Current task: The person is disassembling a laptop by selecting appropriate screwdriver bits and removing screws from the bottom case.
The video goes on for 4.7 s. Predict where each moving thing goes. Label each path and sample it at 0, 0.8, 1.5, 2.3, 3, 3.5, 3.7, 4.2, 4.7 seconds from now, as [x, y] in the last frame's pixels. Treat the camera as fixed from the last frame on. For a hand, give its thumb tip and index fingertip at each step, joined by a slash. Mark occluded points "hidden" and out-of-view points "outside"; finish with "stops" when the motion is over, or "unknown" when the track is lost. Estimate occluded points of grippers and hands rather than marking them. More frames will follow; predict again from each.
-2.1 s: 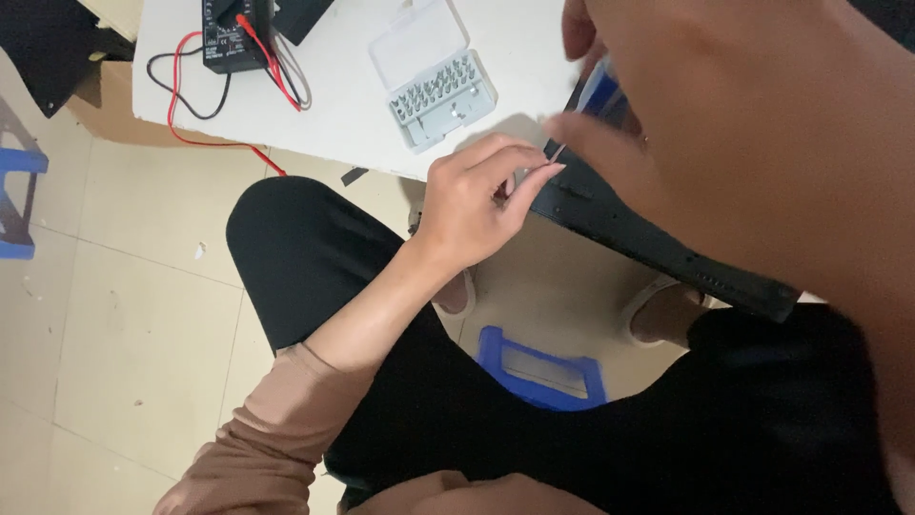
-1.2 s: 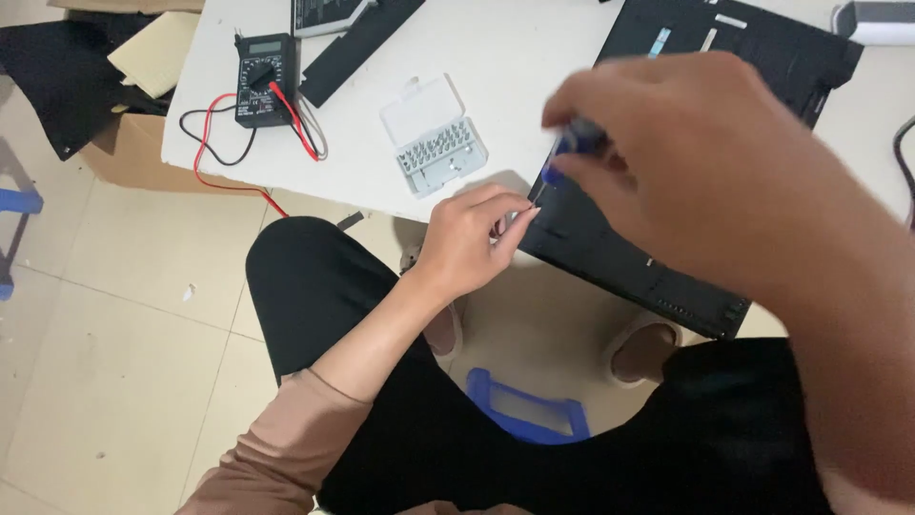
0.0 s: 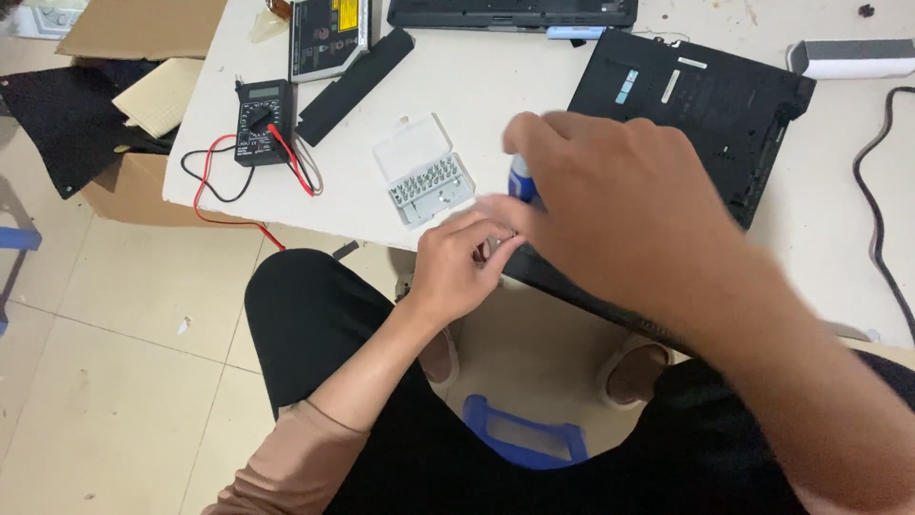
blue-handled screwdriver: [520, 187] [520, 184] [525, 188] [512, 189] [522, 191] [545, 185] [529, 181] [525, 180] [536, 187]
left hand: [519, 240]/[511, 237] [517, 236]/[519, 238] [526, 236]/[514, 240] [515, 234]/[515, 234] [513, 233]/[522, 235] [516, 230]/[527, 232] [516, 231]/[529, 233] [526, 226]/[524, 227] [531, 233]/[530, 222]
right hand: [493, 185]/[559, 182] [509, 189]/[531, 163] [522, 196]/[554, 194] [475, 199]/[552, 178] [505, 207]/[509, 137] [511, 188]/[537, 153] [520, 184]/[523, 150] [500, 183]/[535, 135] [490, 132]/[598, 180]

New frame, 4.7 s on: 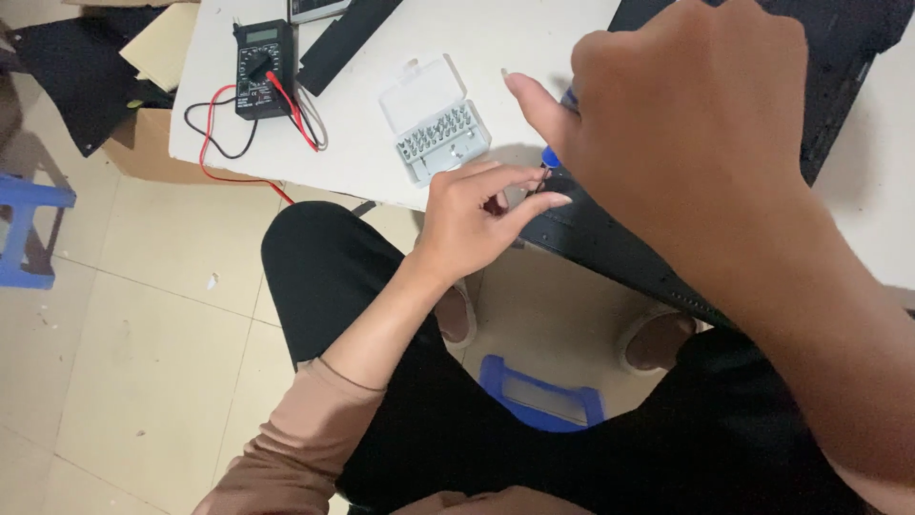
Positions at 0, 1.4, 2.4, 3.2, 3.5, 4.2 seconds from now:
blue-handled screwdriver: [559, 140] [549, 130] [680, 135] [643, 154] [627, 152] [618, 151]
left hand: [553, 193]/[552, 181] [535, 177]/[546, 184] [516, 221]/[530, 195] [527, 243]/[523, 212] [523, 235]/[522, 212] [522, 232]/[522, 213]
right hand: [507, 73]/[634, 130] [513, 126]/[603, 113] [664, 89]/[652, 126] [633, 122]/[617, 152] [601, 115]/[604, 142] [591, 121]/[600, 124]

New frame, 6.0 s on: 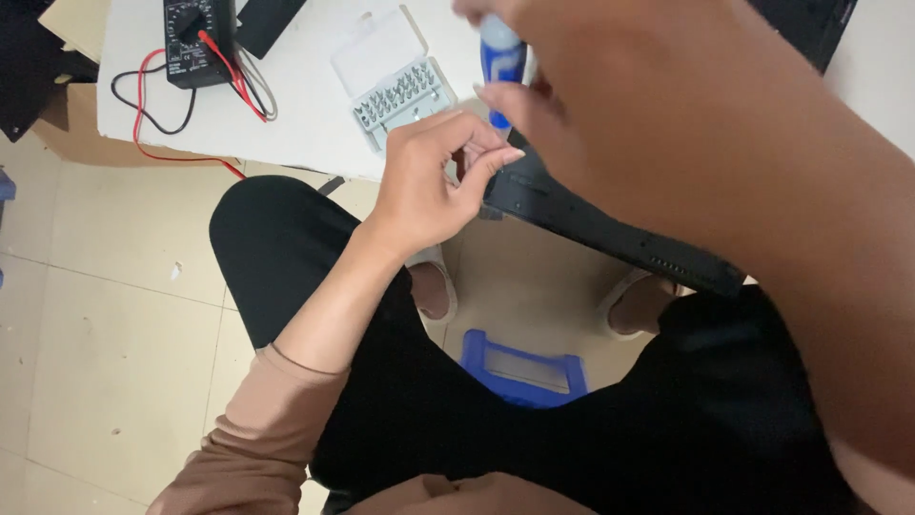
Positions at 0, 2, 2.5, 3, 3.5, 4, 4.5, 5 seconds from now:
blue-handled screwdriver: [502, 86] [496, 91] [497, 101] [542, 128] [672, 74] [541, 114] [602, 148] [499, 108]
clear plastic screwdriver bit case: [395, 82] [395, 82] [395, 82] [395, 82] [395, 82] [398, 86] [417, 90] [414, 91]
left hand: [512, 146]/[492, 163] [501, 126]/[523, 80] [510, 130]/[506, 107] [540, 151]/[533, 98] [420, 160]/[388, 96] [398, 150]/[333, 61] [392, 148]/[359, 73] [395, 139]/[364, 81]

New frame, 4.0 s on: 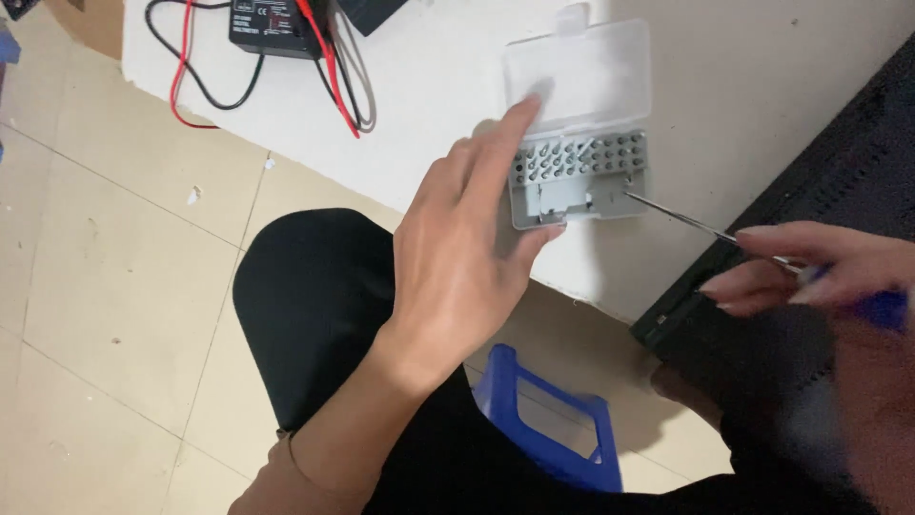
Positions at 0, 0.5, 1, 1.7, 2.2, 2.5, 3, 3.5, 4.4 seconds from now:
blue-handled screwdriver: [812, 275] [811, 277] [772, 268] [821, 226] [816, 224] [793, 226] [757, 243] [725, 265] [743, 272]
clear plastic screwdriver bit case: [578, 134] [607, 153] [609, 163] [592, 161] [601, 163] [601, 163] [601, 163] [599, 167] [611, 189]
left hand: [553, 229]/[518, 103] [543, 220]/[559, 139] [561, 223]/[564, 155] [575, 248]/[548, 151] [610, 256]/[590, 207] [595, 232]/[593, 217] [523, 201]/[513, 206] [546, 250]/[543, 245] [548, 262]/[547, 266]
right hand: [752, 370]/[795, 292] [826, 296]/[761, 259] [848, 246]/[777, 253] [824, 284]/[835, 212] [914, 225]/[839, 198] [913, 229]/[825, 203] [828, 220]/[792, 221] [805, 233]/[743, 268] [817, 237]/[777, 271]

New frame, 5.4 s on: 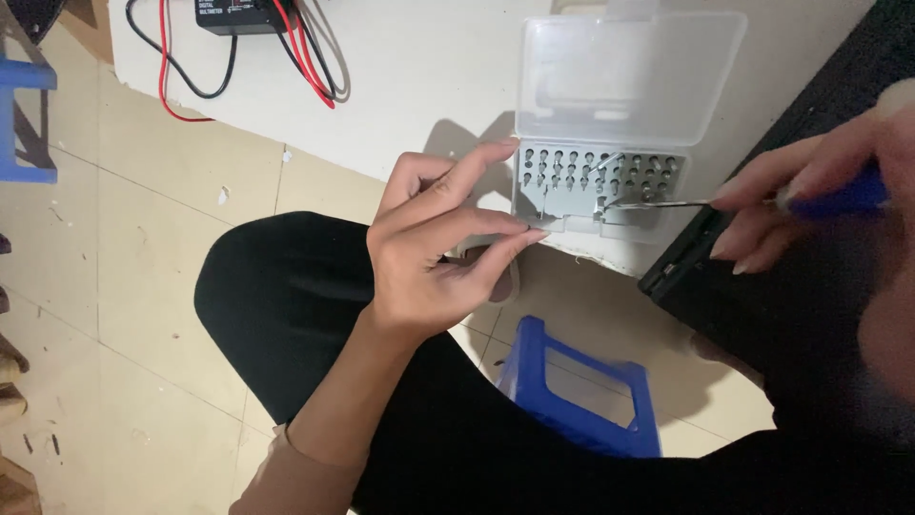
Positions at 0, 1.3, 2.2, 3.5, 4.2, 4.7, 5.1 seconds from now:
blue-handled screwdriver: [783, 200] [762, 208] [755, 177] [774, 189] [826, 167] [814, 195] [769, 237]
clear plastic screwdriver bit case: [608, 142] [609, 138] [605, 132] [605, 132] [606, 135] [626, 154] [623, 160]
left hand: [546, 225]/[524, 226] [547, 225]/[528, 227] [550, 207]/[546, 205] [532, 197]/[536, 205] [575, 238]/[518, 106] [574, 216]/[538, 149] [572, 210]/[538, 161]
right hand: [809, 227]/[789, 187] [852, 100]/[799, 191] [847, 141]/[790, 149] [854, 105]/[796, 154] outside/[852, 119] outside/[804, 161] outside/[813, 198]

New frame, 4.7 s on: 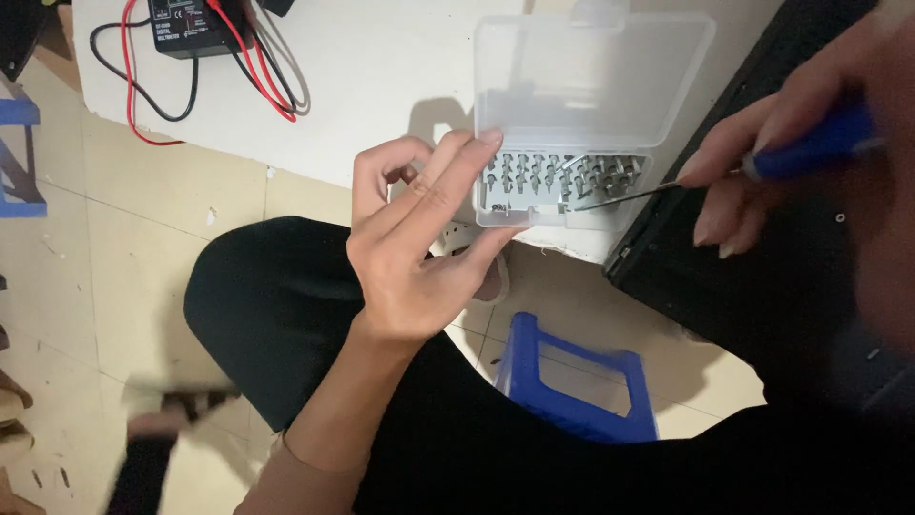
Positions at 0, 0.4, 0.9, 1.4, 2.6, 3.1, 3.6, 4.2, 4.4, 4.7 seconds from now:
blue-handled screwdriver: [755, 166] [714, 210] [716, 194] [681, 211] [776, 113] [771, 117] [776, 126] [787, 112] [812, 112] [848, 117]
clear plastic screwdriver bit case: [576, 142] [574, 147] [573, 134] [570, 134] [552, 127] stops
tiny screw: hidden hidden hidden hidden [548, 180] [537, 194] [558, 192] [567, 178] [558, 185] [586, 200]
left hand: [536, 206]/[489, 142] [532, 200]/[490, 154] [540, 202]/[490, 156] [545, 209]/[490, 155] [567, 233]/[488, 143] [538, 208]/[533, 198] [541, 209]/[533, 200] [556, 224]/[525, 188] [575, 221]/[547, 179] [593, 219]/[598, 216]
right hand: [866, 105]/[746, 135] [831, 103]/[754, 169] [670, 320]/[659, 195] [742, 150]/[697, 201] [852, 100]/[771, 86] [751, 278]/[757, 88] [831, 166]/[788, 81] [794, 341]/[795, 76] [870, 136]/[803, 83] outside/[861, 89]

